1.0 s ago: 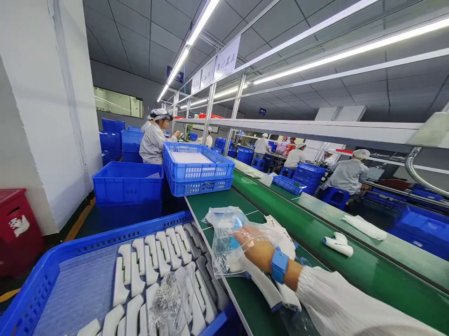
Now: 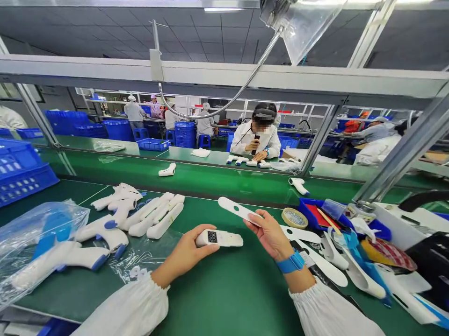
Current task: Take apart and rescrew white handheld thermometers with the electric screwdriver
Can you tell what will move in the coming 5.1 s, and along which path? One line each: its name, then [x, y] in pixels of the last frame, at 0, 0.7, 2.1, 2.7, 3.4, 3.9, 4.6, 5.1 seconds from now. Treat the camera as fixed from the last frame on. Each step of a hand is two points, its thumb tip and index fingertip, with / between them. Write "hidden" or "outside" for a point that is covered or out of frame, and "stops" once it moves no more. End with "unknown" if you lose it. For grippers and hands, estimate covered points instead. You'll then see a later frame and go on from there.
white handheld thermometer body: [220, 239] [222, 237] [224, 242] [224, 242] [222, 241] [222, 240] [214, 235] [207, 230]
white oval faceplate with hole: [240, 211] [243, 218] [225, 238] [225, 237] [223, 237] [222, 236] [216, 232] [216, 232]
left hand: [215, 246]/[215, 230] [218, 242]/[219, 230] [217, 246]/[219, 229] [219, 246]/[220, 229] [219, 245]/[220, 228] [218, 241]/[219, 227] [212, 226]/[210, 222] [210, 231]/[205, 213]
right hand: [247, 213]/[255, 211] [247, 226]/[246, 216] [239, 246]/[232, 231] [239, 246]/[232, 230] [238, 245]/[230, 230] [236, 246]/[229, 230] [224, 247]/[219, 228] [208, 246]/[199, 240]

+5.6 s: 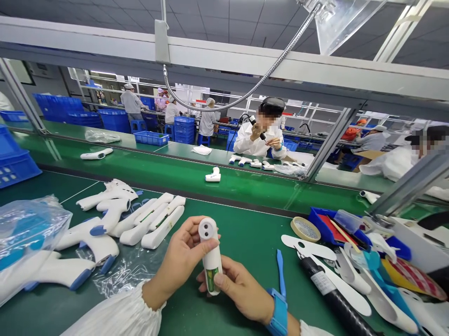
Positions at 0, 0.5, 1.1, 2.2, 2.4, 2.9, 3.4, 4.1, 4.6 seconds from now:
white handheld thermometer body: [211, 256] [227, 251] [229, 244] [231, 246] [232, 247] [231, 248] [236, 255] [240, 260] [228, 255]
white oval faceplate with hole: [226, 247] [227, 246] [229, 240] [231, 243] [232, 245] [231, 245] [236, 253] [242, 258] [233, 249]
left hand: [218, 237]/[210, 221] [223, 249]/[225, 239] [226, 249]/[225, 237] [230, 255]/[229, 238] [232, 263]/[231, 240] [232, 262]/[230, 238] [234, 275]/[231, 240] [242, 293]/[229, 281] [236, 269]/[232, 237]
right hand: [215, 274]/[203, 271] [240, 256]/[237, 231] [255, 237]/[248, 218] [254, 232]/[247, 218] [255, 231]/[249, 218] [256, 232]/[251, 220] [257, 228]/[249, 221] [257, 226]/[249, 222] [236, 234]/[231, 244]

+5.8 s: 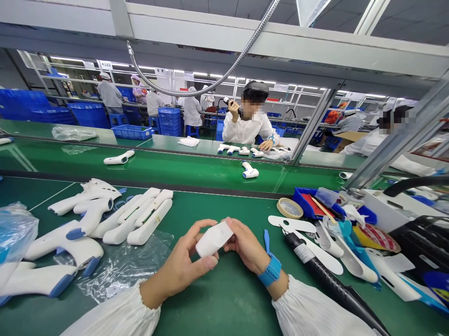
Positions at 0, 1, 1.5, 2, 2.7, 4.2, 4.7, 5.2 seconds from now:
white handheld thermometer body: [215, 240] [244, 251] [235, 232] [234, 235] [228, 242] [226, 237] stops
white oval faceplate with hole: [214, 237] hidden hidden hidden [226, 239] hidden hidden hidden
left hand: [218, 254]/[216, 223] [228, 273]/[235, 249] [216, 243]/[224, 224] [210, 241]/[220, 223] [222, 236]/[245, 255] [220, 229]/[233, 243] [219, 230]/[232, 245] [219, 231]/[233, 248]
right hand: [227, 217]/[223, 224] [255, 207]/[254, 225] [258, 205]/[254, 211] [256, 207]/[252, 214] [248, 209]/[236, 204] [232, 227]/[241, 198] stops

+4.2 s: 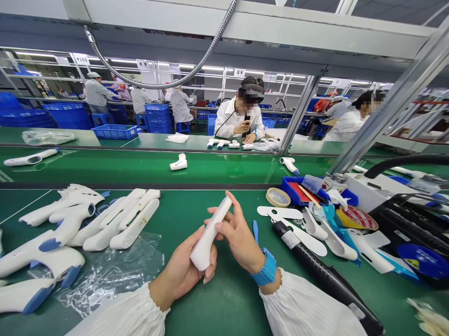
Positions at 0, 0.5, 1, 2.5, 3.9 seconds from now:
white handheld thermometer body: [211, 232] [212, 233] [212, 233] [214, 243] [212, 247]
left hand: [205, 225]/[218, 238] [205, 226]/[218, 240] [205, 228]/[219, 243] [218, 231]/[220, 245] [214, 235]/[215, 248]
right hand: [215, 222]/[226, 192] [216, 222]/[227, 193] [217, 223]/[227, 194] [220, 212]/[222, 200] [215, 214]/[218, 203]

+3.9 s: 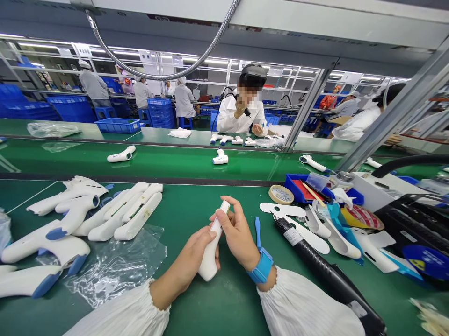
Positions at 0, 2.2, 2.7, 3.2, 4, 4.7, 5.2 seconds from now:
small white wiping cloth: [342, 197] hidden hidden [348, 163] [222, 230] [220, 250] [226, 236]
right hand: [217, 209]/[221, 198] [374, 161]/[372, 161] [355, 155]/[355, 154] [332, 162]/[332, 161] [225, 236]/[216, 234] [222, 241]/[215, 242] [225, 232]/[221, 234]

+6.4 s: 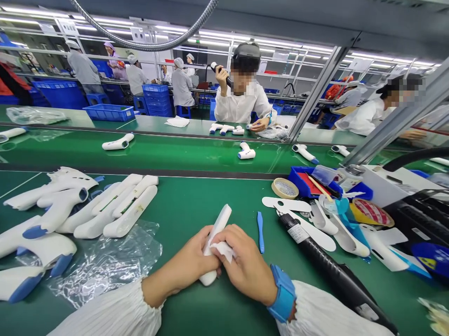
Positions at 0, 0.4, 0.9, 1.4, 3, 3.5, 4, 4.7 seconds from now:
white handheld thermometer body: [215, 242] [215, 244] [214, 247] [214, 248] hidden hidden hidden [184, 238]
small white wiping cloth: [223, 250] [243, 216] [334, 216] [365, 172] hidden hidden hidden hidden
left hand: [221, 262]/[225, 236] [228, 260]/[225, 229] [227, 237]/[223, 234] [230, 243]/[225, 232] unknown
right hand: [222, 244]/[215, 247] [241, 205]/[239, 206] [347, 202]/[330, 197] [357, 165]/[347, 168] [272, 237]/[265, 220] [360, 172]/[361, 171] outside [180, 246]/[180, 245]

